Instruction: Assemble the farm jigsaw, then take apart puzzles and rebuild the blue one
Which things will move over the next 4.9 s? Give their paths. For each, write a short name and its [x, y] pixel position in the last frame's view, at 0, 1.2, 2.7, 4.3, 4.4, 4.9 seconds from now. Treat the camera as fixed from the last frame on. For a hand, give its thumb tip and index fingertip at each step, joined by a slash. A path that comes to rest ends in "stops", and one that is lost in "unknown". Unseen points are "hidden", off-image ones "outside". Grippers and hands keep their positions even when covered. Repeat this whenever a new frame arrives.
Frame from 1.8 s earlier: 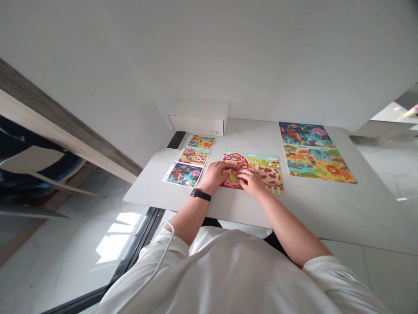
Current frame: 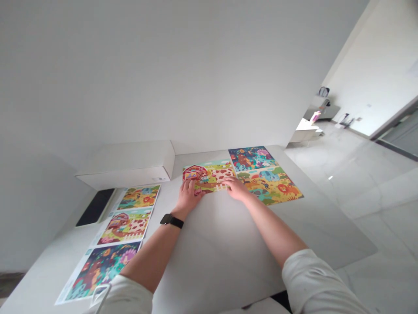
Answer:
farm jigsaw puzzle: [209, 177] [212, 180] [213, 175] [211, 225] [210, 228] [209, 230]
left hand: [203, 192]/[198, 179] [208, 224]/[205, 236] [202, 171]/[200, 167] unknown
right hand: [228, 188]/[220, 184] [216, 221]/[221, 229] [223, 168]/[223, 163] [236, 194]/[238, 192] [232, 195]/[236, 192] [229, 198]/[229, 195]

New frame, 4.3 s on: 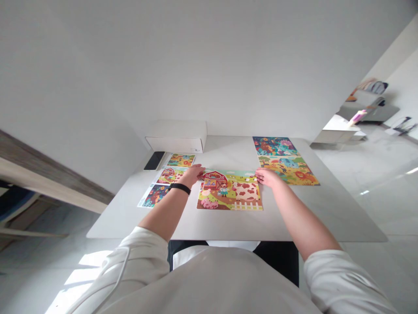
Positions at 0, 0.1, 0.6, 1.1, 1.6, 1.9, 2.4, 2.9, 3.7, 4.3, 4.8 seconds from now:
right hand: [254, 170]/[256, 169] [251, 171]/[254, 170] [248, 171]/[248, 169] [245, 177]/[245, 175] [228, 179]/[227, 177] [222, 186]/[222, 183] [228, 189]/[226, 188] [244, 175]/[244, 170] [243, 170]/[244, 171] [233, 174]/[233, 170] [261, 187]/[261, 184]

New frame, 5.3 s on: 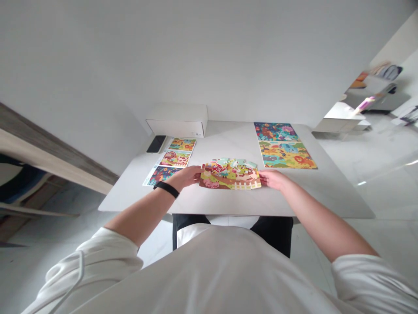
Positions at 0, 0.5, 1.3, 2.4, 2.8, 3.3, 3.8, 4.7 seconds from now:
left hand: [207, 169]/[203, 170] [206, 168]/[202, 165] [211, 176]/[210, 174] [214, 172]/[210, 169] [212, 172]/[208, 170] [211, 165]/[209, 162] [210, 171]/[208, 169] [207, 164]/[205, 157]
right hand: [255, 172]/[257, 173] [251, 168]/[253, 171] [256, 175]/[253, 176] [250, 168]/[249, 170] [250, 161]/[251, 163] [234, 165]/[234, 159] [222, 162]/[215, 158] [211, 155]/[214, 158]

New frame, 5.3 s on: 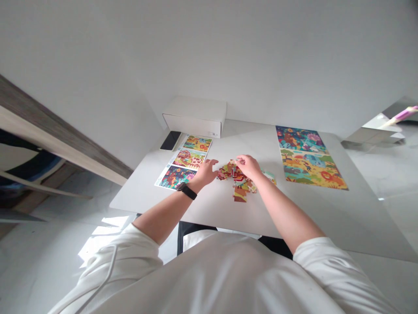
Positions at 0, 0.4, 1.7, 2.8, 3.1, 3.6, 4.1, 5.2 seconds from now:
farm jigsaw puzzle: [241, 179] [240, 177] [247, 179] [245, 175] [246, 175] stops
left hand: [218, 171]/[218, 165] [241, 196]/[243, 187] [236, 202]/[240, 184] [239, 195]/[240, 195] [232, 179]/[232, 181] [237, 192]/[237, 184] [242, 187]/[245, 177] [239, 180]/[239, 180]
right hand: [237, 162]/[236, 159] [251, 184]/[246, 179] [250, 195]/[249, 187] [246, 173]/[240, 171] [252, 186]/[248, 179] [253, 184]/[252, 176] [257, 173]/[255, 174] [264, 182]/[259, 182]

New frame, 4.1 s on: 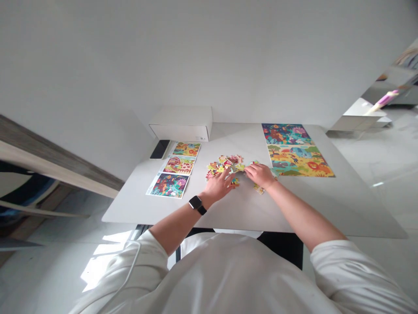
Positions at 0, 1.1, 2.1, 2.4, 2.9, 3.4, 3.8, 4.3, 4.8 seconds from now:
farm jigsaw puzzle: [234, 172] [236, 171] [238, 174] [239, 174] [239, 175] [239, 178] [244, 182] [248, 184] [239, 180]
left hand: [232, 186]/[235, 176] [228, 179]/[229, 180] [262, 195]/[264, 182] [256, 195]/[261, 188] [225, 175]/[223, 164] [228, 166]/[228, 156] [243, 168]/[247, 164] [246, 178]/[252, 171] [224, 195]/[227, 178]
right hand: [246, 170]/[244, 172] [253, 178]/[249, 180] [271, 195]/[269, 188] [275, 191]/[271, 185] [255, 174]/[254, 166] [246, 169]/[245, 163] [259, 175]/[257, 168] [270, 196]/[265, 187] [267, 179]/[260, 178]

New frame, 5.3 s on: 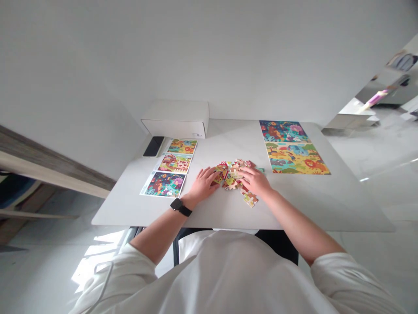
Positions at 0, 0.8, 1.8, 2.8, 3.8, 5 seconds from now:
left hand: [218, 185]/[221, 173] [220, 172]/[226, 167] [218, 200]/[220, 194] [234, 183]/[237, 169] [231, 176]/[228, 162] [236, 189]/[239, 166]
right hand: [242, 177]/[236, 173] [243, 170]/[238, 167] [245, 182]/[238, 180] [255, 200]/[250, 191] [243, 171]/[241, 164] [240, 188]/[243, 166]

